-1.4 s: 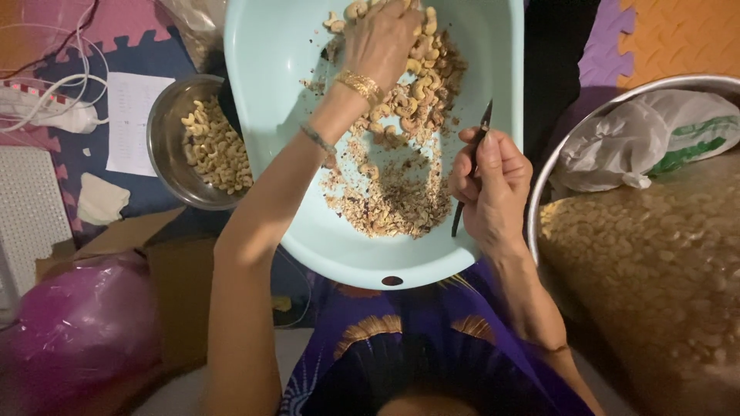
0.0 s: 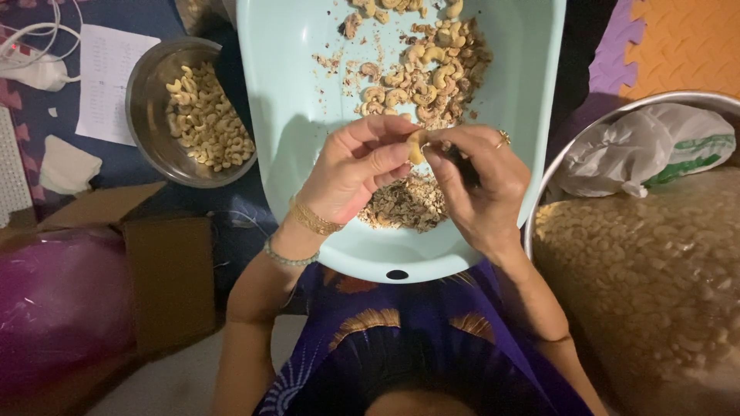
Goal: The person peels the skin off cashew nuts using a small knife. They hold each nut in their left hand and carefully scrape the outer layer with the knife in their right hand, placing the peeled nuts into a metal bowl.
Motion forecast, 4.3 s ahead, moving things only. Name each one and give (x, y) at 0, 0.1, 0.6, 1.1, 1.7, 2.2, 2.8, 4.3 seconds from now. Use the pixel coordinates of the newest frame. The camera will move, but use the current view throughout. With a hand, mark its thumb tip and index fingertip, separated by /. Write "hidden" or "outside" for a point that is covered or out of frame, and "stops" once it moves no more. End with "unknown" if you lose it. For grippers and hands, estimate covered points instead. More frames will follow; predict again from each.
small black-handled knife: (460, 163) (460, 162) (453, 172) (442, 172) (439, 173) (448, 177) (458, 173) (456, 168)
cashew nut: (415, 147) (416, 147) (410, 132) (394, 133) (382, 135) stops
left hand: (401, 151)/(410, 130) (399, 153)/(411, 131) (393, 145)/(406, 121) (385, 150)/(397, 123) (367, 149)/(381, 124) (377, 158)/(390, 127) (376, 168)/(388, 137) (382, 162)/(390, 135)
right hand: (432, 145)/(430, 133) (430, 149)/(429, 135) (438, 163)/(424, 143) (418, 160)/(403, 143) (416, 166)/(396, 148) (417, 166)/(399, 153) (417, 164)/(405, 150) (417, 155)/(402, 140)

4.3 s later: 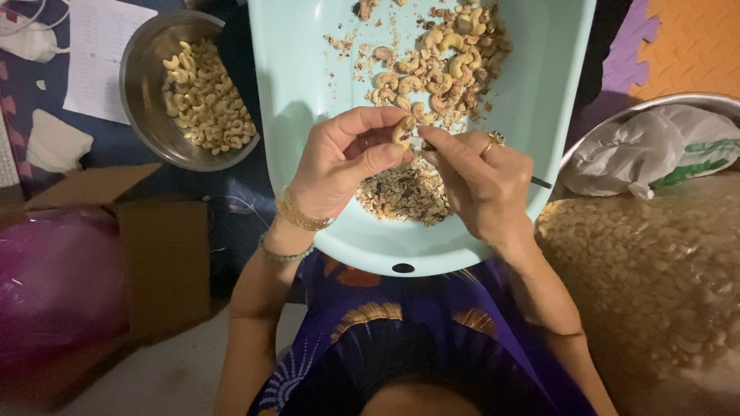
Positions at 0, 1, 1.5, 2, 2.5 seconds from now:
right hand: (435, 148)/(422, 131) (451, 141)/(433, 126) (452, 148)/(441, 137) (436, 155)/(425, 145) (447, 142)/(433, 128)

